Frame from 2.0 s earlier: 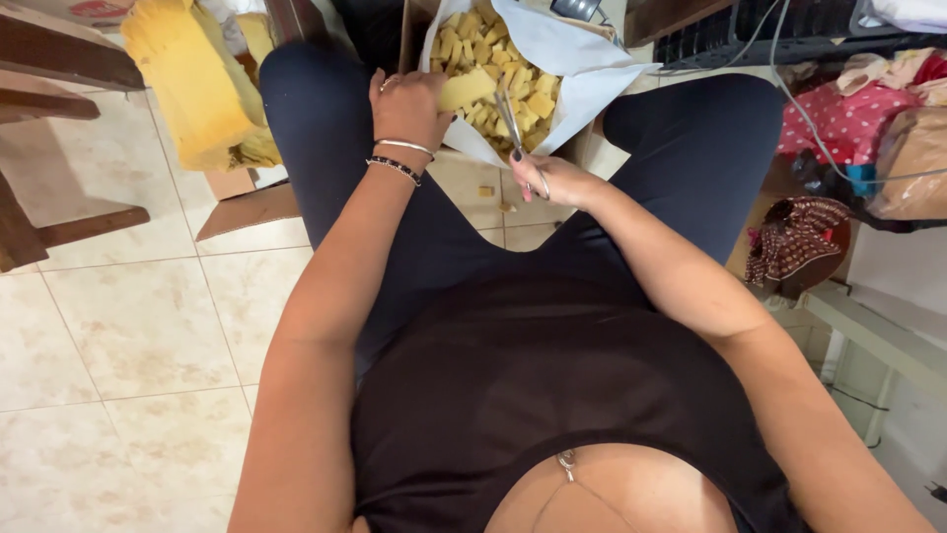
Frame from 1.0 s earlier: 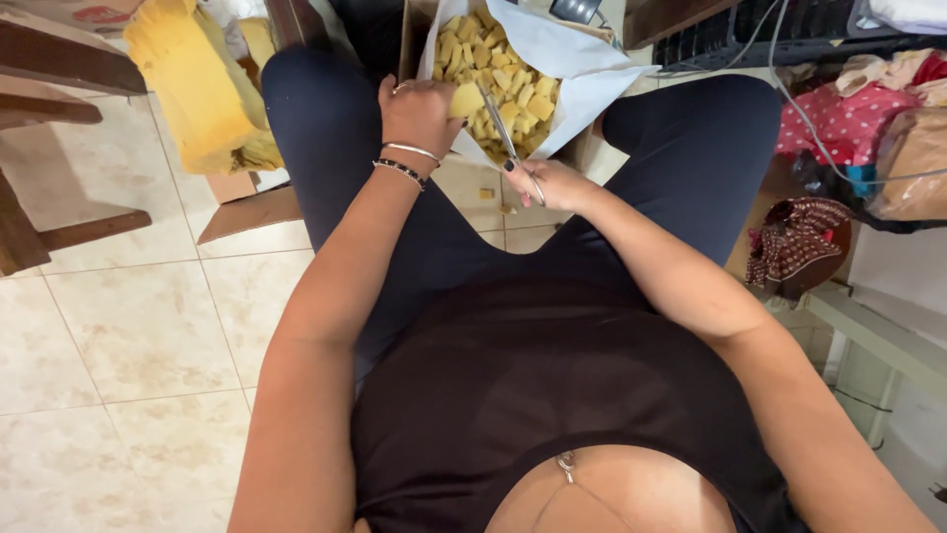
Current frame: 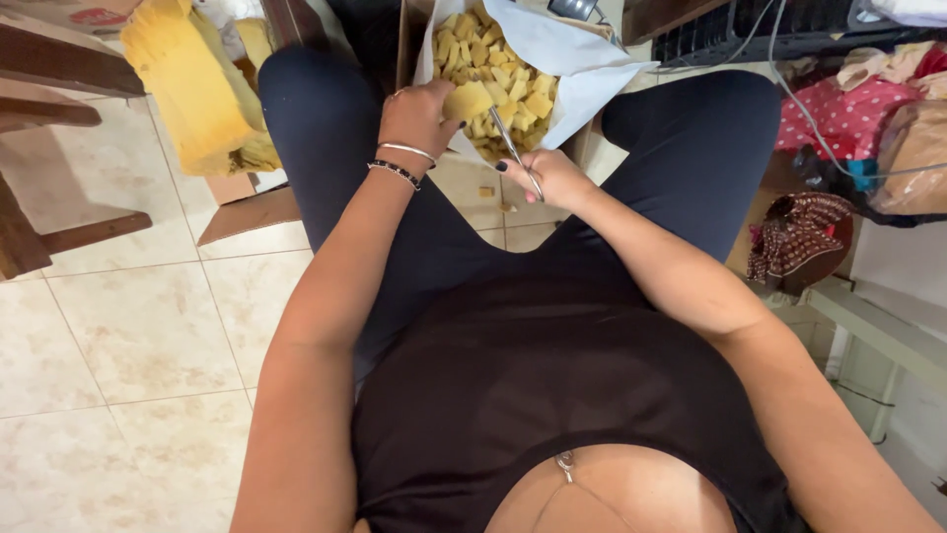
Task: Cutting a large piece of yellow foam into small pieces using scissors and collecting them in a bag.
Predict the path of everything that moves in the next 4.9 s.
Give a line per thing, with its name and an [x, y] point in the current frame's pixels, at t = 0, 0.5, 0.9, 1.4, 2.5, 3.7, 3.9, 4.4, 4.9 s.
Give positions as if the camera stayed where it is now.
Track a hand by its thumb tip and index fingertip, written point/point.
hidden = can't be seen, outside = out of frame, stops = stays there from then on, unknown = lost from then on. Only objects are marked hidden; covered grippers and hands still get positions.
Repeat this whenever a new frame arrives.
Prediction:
metal scissors: [511, 145] [504, 143] [506, 143] [503, 150] [515, 124] [427, 161] [446, 154] [447, 153] [455, 160]
large yellow foam sheet: [192, 89] [192, 89] [192, 89] [192, 89] [192, 89] [200, 111] [219, 129] [243, 146] [245, 154]
left hand: [452, 120]/[449, 95] [449, 102]/[460, 96] [457, 97]/[456, 102] [466, 101]/[466, 98] [450, 82]/[454, 59] [163, 103]/[149, 60] [195, 122]/[170, 81] [269, 107]/[246, 71] [291, 149]/[255, 88]
right hand: [499, 161]/[529, 193] [501, 162]/[517, 197] [497, 161]/[524, 190] [493, 169]/[517, 195] [509, 134]/[521, 181] [429, 210]/[452, 169] [452, 211]/[472, 159] [437, 200]/[481, 162] [452, 201]/[496, 179]

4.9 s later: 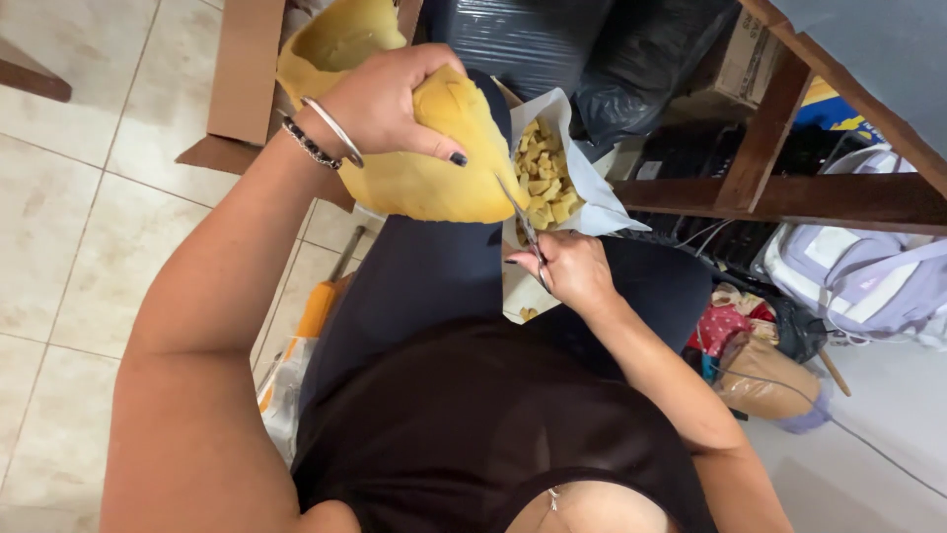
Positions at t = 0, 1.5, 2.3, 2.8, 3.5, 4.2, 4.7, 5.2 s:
metal scissors: [528, 231] [527, 227] [525, 227] [524, 233] [512, 204] [491, 151] [513, 175] [580, 227]
large yellow foam sheet: [407, 136] [403, 141] [403, 140] [411, 142] [413, 139] [414, 144] [410, 141] [174, 29]
long yellow foam strip: hidden hidden hidden hidden hidden [522, 199] [609, 53] outside
left hand: [461, 158]/[456, 97] [471, 160]/[470, 109] [472, 154]/[432, 122] [475, 156]/[461, 137] [474, 150]/[473, 135] [475, 195]/[532, 99] [549, 73]/[527, 76] outside/[339, 17]
right hand: [511, 261]/[552, 261] [502, 250]/[539, 237] [501, 252]/[537, 242] [501, 257]/[522, 230] [499, 240]/[501, 233] [491, 216]/[528, 206] [492, 208]/[549, 206] [562, 230]/[564, 240]

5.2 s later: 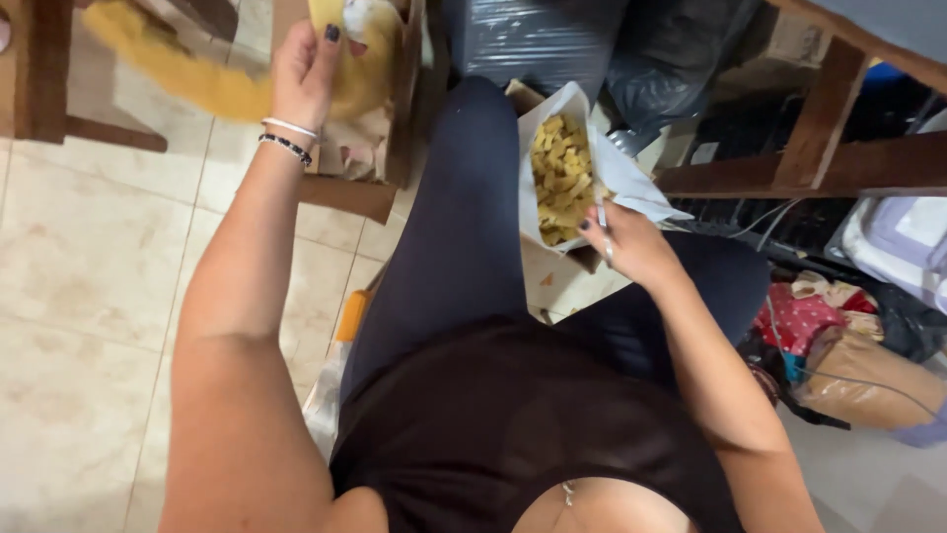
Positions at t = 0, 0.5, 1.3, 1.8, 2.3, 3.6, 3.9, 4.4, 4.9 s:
metal scissors: [602, 219] [615, 232] hidden hidden [681, 148] [681, 270] [615, 243] [594, 231] [593, 234]
large yellow foam sheet: [229, 81] [195, 95] [195, 95] [201, 105] [75, 56] [497, 143] stops
long yellow foam strip: [327, 18] [290, 57] [168, 126] [176, 127] [1, 42] [390, 237] [591, 179] [576, 195] [566, 189]
left hand: [333, 35]/[346, 48] [301, 95]/[301, 104] [185, 178]/[178, 152] [198, 156]/[180, 141] [11, 22]/outside [392, 232]/[408, 214] [559, 194]/[579, 169] [553, 190]/[575, 184] [534, 184]/[557, 173]
right hand: [582, 224]/[589, 234] [600, 247]/[596, 270] unknown

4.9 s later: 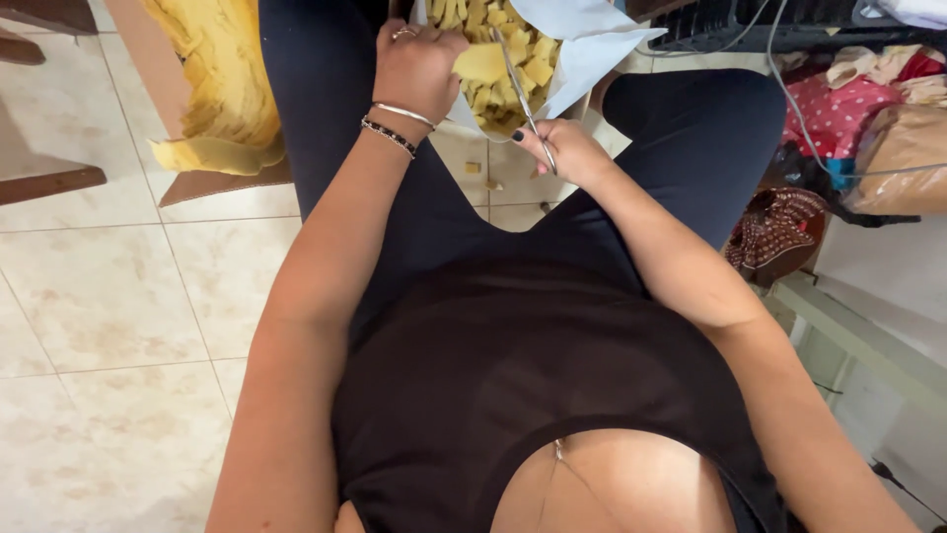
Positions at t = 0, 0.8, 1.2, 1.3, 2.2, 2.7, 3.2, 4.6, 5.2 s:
metal scissors: [527, 110] [525, 114] [517, 120] [520, 118] [511, 120] stops
left hand: [441, 73]/[460, 48] [456, 78]/[474, 50] [465, 80]/[484, 53] [466, 81]/[485, 55] [468, 78]/[472, 49] [473, 96]/[458, 53] [472, 94]/[464, 60] [471, 71]/[457, 46] [476, 68]/[466, 60]
right hand: [514, 130]/[534, 162] [510, 134]/[534, 166] [507, 146]/[526, 166] [508, 141]/[531, 166] [504, 149]/[520, 174] [507, 139]/[528, 169] [507, 146]/[521, 178] [504, 142]/[534, 173] [504, 145]/[515, 168]

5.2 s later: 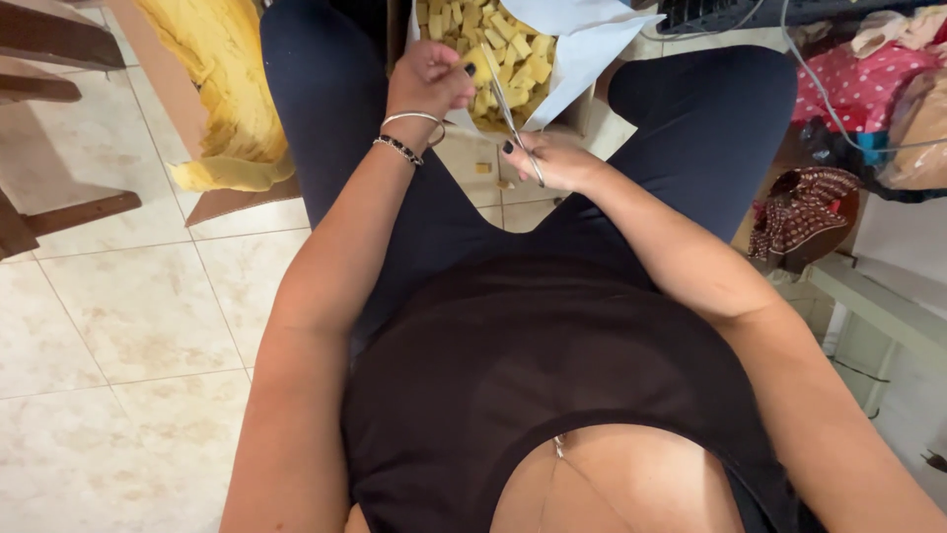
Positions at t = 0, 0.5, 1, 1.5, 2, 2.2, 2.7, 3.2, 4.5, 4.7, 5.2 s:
metal scissors: [507, 118] [512, 112] [510, 115] [504, 120] [544, 115] [572, 85] [392, 115] [330, 109] [344, 109] [321, 97] [319, 67]
large yellow foam sheet: [229, 89] [229, 89] [229, 89] [229, 89] [229, 89] [229, 89] [244, 96] [255, 109] [272, 103] [255, 108] [238, 112]
short yellow foam piece: hidden hidden hidden hidden hidden hidden hidden hidden hidden [244, 105] [279, 79]
left hand: [469, 73]/[459, 67] [464, 70]/[457, 59] [472, 74]/[467, 66] [473, 84]/[450, 74] [408, 113]/[409, 90] [259, 193]/[245, 178] [229, 170]/[205, 152] [257, 158]/[235, 143] [281, 153]/[237, 138] [251, 172]/[181, 90] [161, 138]/[161, 145]
right hand: [502, 147]/[517, 169] [506, 139]/[522, 171] [503, 137]/[527, 171] [498, 142]/[525, 171] [533, 116]/[535, 152] [557, 108]/[548, 141] [414, 177]/[431, 126] [363, 166]/[368, 75] [361, 155]/[370, 73] [345, 139]/[357, 66] [340, 130]/[388, 65]

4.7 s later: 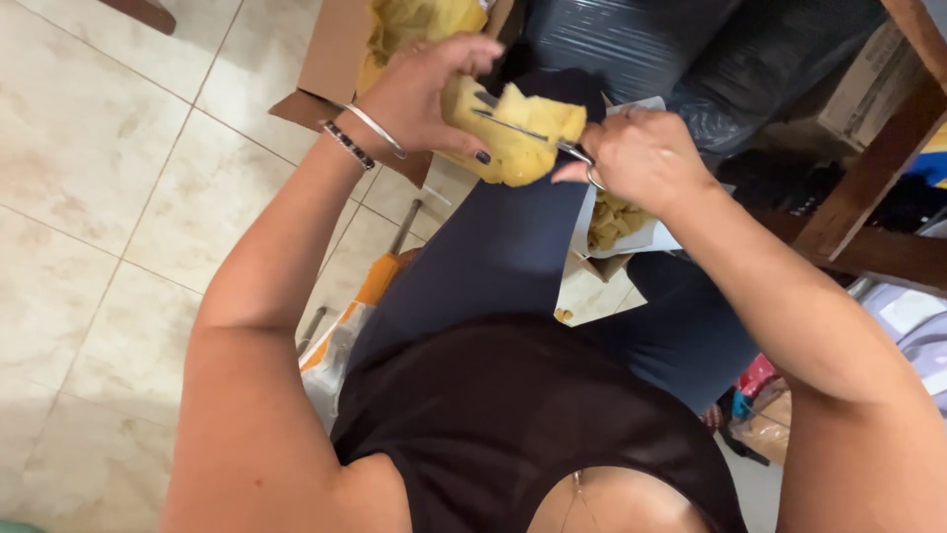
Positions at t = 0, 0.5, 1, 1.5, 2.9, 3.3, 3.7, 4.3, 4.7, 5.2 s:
metal scissors: [564, 145] [598, 134] [666, 277] [638, 237] [622, 235] stops
large yellow foam sheet: [451, 89] [419, 73] stops
short yellow foam piece: [536, 114] [583, 124] [631, 134] [637, 190] [625, 189] [629, 186] [625, 186] [628, 187] [634, 187] [627, 190]
left hand: [486, 155]/[498, 64] [442, 75]/[427, 75] [608, 168]/[610, 134] [625, 194]/[625, 189] [615, 189]/[621, 185] stops
right hand: [554, 183]/[608, 150] [580, 183]/[632, 169] [652, 280]/[639, 285] [622, 254]/[613, 269] [609, 242]/[602, 274] [616, 250]/[592, 264] [612, 244]/[604, 275] [611, 250]/[591, 263] [608, 240]/[604, 274] [610, 248]/[588, 260]

